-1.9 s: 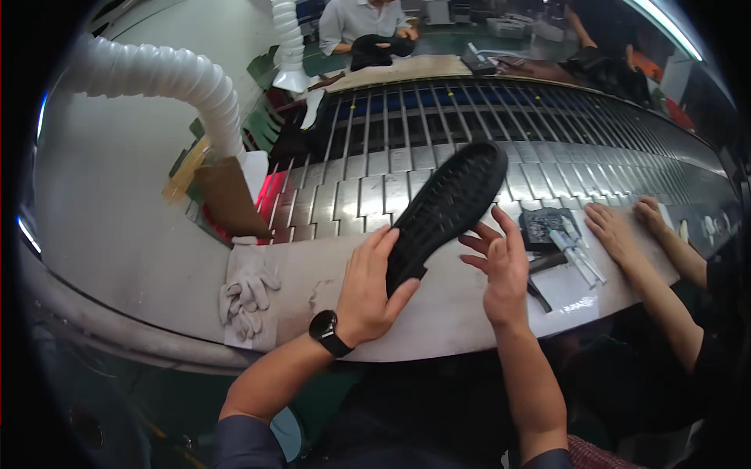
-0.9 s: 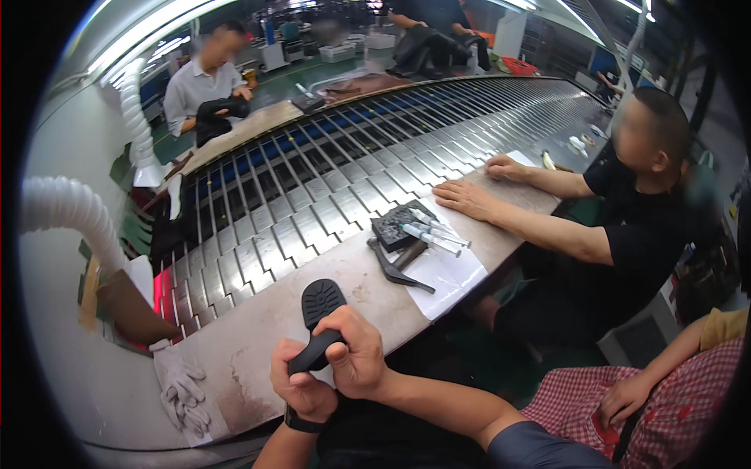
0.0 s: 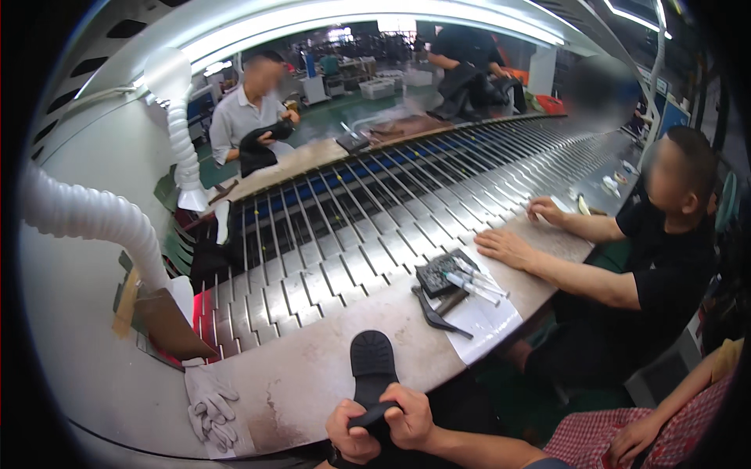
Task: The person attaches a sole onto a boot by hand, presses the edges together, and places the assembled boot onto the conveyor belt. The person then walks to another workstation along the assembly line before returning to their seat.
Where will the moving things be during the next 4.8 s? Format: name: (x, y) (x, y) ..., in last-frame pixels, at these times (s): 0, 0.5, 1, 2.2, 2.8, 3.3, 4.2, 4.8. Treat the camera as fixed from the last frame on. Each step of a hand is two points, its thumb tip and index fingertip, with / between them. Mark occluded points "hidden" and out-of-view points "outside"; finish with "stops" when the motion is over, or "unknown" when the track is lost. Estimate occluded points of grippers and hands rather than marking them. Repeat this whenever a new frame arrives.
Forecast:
black rubber sole: (373, 378) (372, 384) (362, 371) (346, 354) stops
tall black leather boot: (214, 249) (214, 249) (214, 249) (214, 249) (208, 249) (214, 235) (297, 443) outside
left hand: (360, 430)/(361, 411) (360, 443)/(365, 423) (364, 434)/(345, 397) (282, 272)/(267, 270) (241, 229)/(213, 228) (235, 229)/(212, 224) outside/(259, 412) (324, 459)/(376, 413)
right hand: (387, 409)/(385, 398) (386, 435)/(387, 416) (382, 427)/(379, 395) (389, 361)/(390, 346) (378, 381)/(385, 367) (369, 375)/(375, 364) (425, 448)/(396, 390) (451, 468)/(404, 450)

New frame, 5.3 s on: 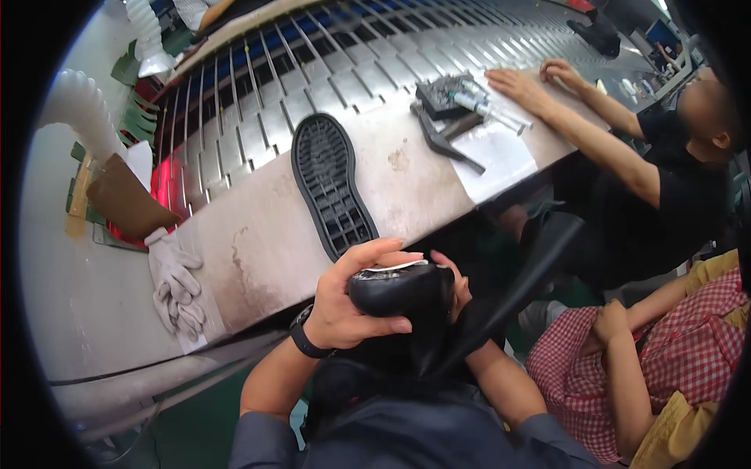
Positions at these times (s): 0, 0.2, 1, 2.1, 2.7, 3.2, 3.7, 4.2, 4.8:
black rubber sole: (332, 188) (332, 188) (332, 188) (361, 319) (358, 320) (353, 321) (343, 323) (315, 283) (333, 273)
tall black leather boot: (432, 322) (440, 327) (449, 312) (457, 298) (454, 298) (456, 291) (457, 299) (442, 341) (390, 342)
left hand: (407, 329)/(396, 230) (426, 338)/(407, 239) (422, 241)/(402, 198) (301, 263)/(362, 264) (307, 267)/(370, 256) (282, 288)/(366, 245) (265, 317)/(352, 247) (265, 323)/(321, 205) (330, 355)/(359, 230)
right hand: (470, 268)/(433, 249) (466, 264)/(425, 257) (474, 290)/(422, 294) (450, 280)/(417, 292) (447, 283)/(411, 291) (454, 281)/(416, 291) (433, 290)/(400, 295) (420, 321)/(397, 332) (406, 313)/(370, 327)

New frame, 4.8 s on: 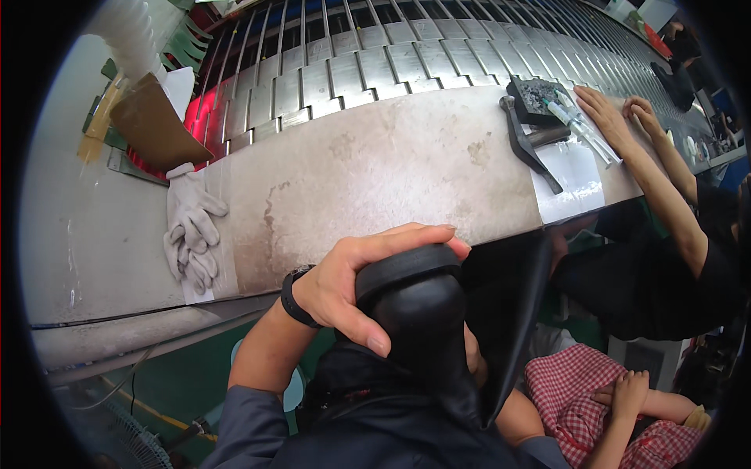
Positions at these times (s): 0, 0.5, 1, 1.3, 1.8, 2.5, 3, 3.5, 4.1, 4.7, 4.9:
black rubber sole: (406, 265) (403, 255) (405, 256) (405, 257) (425, 234) (449, 229) (433, 228) (430, 220) (422, 198) (461, 261) (456, 258)
tall black leather boot: (444, 352) (438, 346) (436, 346) (435, 346) (455, 335) (468, 332) (459, 340) (443, 350) (446, 342) (487, 346) (487, 346)
left hand: (381, 359)/(448, 221) (387, 340)/(441, 217) (385, 338)/(442, 219) (385, 335)/(442, 221) (415, 304)/(428, 219) (438, 250)/(443, 210) (458, 287)/(433, 188) (446, 307)/(427, 171) (442, 301)/(474, 165) (450, 323)/(472, 224) (454, 307)/(470, 221)
right hand: (447, 312)/(405, 318) (454, 310)/(409, 310) (455, 307)/(407, 313) (452, 309)/(407, 316) (436, 306)/(408, 311) (421, 307)/(414, 312) (430, 313)/(411, 314) (424, 342)/(411, 320) (403, 332)/(386, 340) (437, 355)/(414, 367) (436, 360)/(412, 373)

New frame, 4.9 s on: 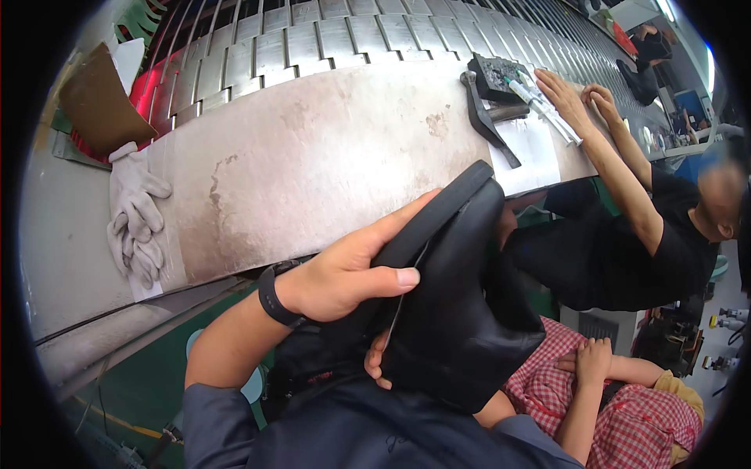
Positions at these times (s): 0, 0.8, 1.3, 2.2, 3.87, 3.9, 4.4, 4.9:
black rubber sole: (420, 229) (417, 234) (416, 225) (412, 195) (431, 54) (432, 54) (414, 61) (381, 5)
tall black leather boot: (458, 319) (454, 319) (455, 318) (434, 330) (346, 150) (349, 151) (336, 152) (314, 157)
left hand: (425, 279)/(432, 191) (438, 308)/(435, 202) (430, 297)/(432, 195) (451, 266)/(401, 104) (387, 100)/(357, 15) (386, 99)/(356, 15) (382, 97)/(348, 22) (373, 80)/(342, 27)
right hand: (404, 338)/(380, 354) (399, 329)/(374, 344) (397, 327)/(370, 338) (390, 312)/(372, 316) outside outside (395, 0)/outside (357, 32)/outside

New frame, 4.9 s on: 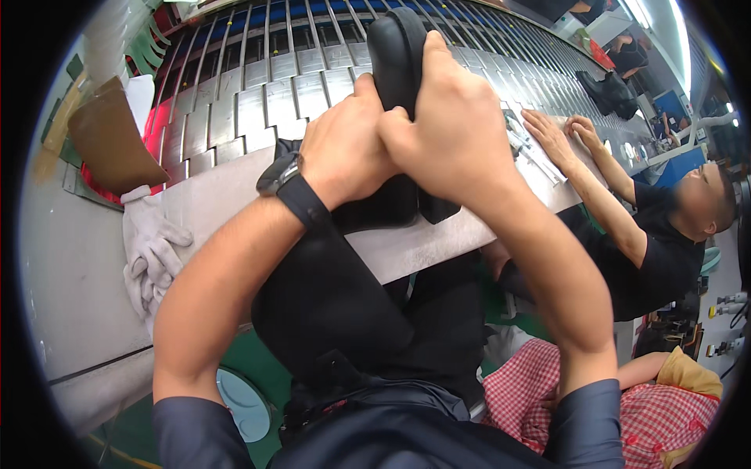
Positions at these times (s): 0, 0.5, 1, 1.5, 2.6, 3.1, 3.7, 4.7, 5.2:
black rubber sole: (418, 70) (418, 145) (406, 134) (421, 113) (453, 150) (450, 209) (419, 188) (403, 179) (380, 198)
tall black leather boot: (358, 213) (351, 205) (348, 203) (360, 211) (400, 168) (321, 199) (370, 222) (346, 234) (330, 257)
left hand: (407, 141)/(373, 85) (387, 144)/(383, 85) (382, 143)/(373, 86) (390, 166)/(360, 84) (400, 201)/(375, 98) (276, 195)/(295, 166) (336, 134)/(305, 109) (382, 170)/(336, 156) (379, 180)/(324, 171)
right hand: (405, 101)/(442, 33) (406, 117)/(410, 83) (398, 109)/(410, 103) outside/(412, 56) (405, 21)/(398, 55) (403, 268)/(469, 131) (472, 285)/(494, 214) (417, 245)/(406, 172) (411, 264)/(396, 189)

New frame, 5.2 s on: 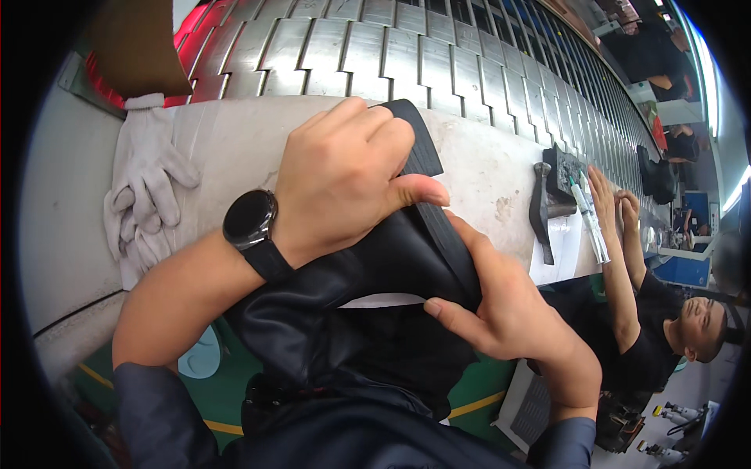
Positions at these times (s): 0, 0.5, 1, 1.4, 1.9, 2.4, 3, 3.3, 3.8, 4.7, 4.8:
black rubber sole: (434, 218) (424, 216) (597, 227) (575, 205) (567, 194) (566, 176) (591, 184) (606, 203) (628, 353) (549, 413) (543, 411)
tall black leather boot: (352, 267) (329, 258) (515, 224) (498, 181) (481, 156) (461, 146) (483, 188) (504, 234) (590, 384) (512, 426) (513, 423)
left hand: (441, 198)/(380, 160) (353, 218)/(325, 163) (586, 243)/(590, 75) (586, 239)/(604, 101) (583, 224)/(578, 92) (555, 152)/(535, 29) (561, 188)/(536, 41) (568, 213)/(577, 70) (527, 417)/(604, 279) (444, 448)/(502, 385) (439, 444)/(502, 380)
right hand: (438, 302)/(453, 212) (443, 322)/(462, 244) (645, 155)/(600, 97) (649, 131)/(649, 120) (644, 111)/(633, 87) (644, 104)/(627, 63) (640, 89)/(621, 61) (651, 125)/(633, 86) (623, 395)/(667, 283) (567, 450)/(570, 433) (559, 453)/(563, 438)

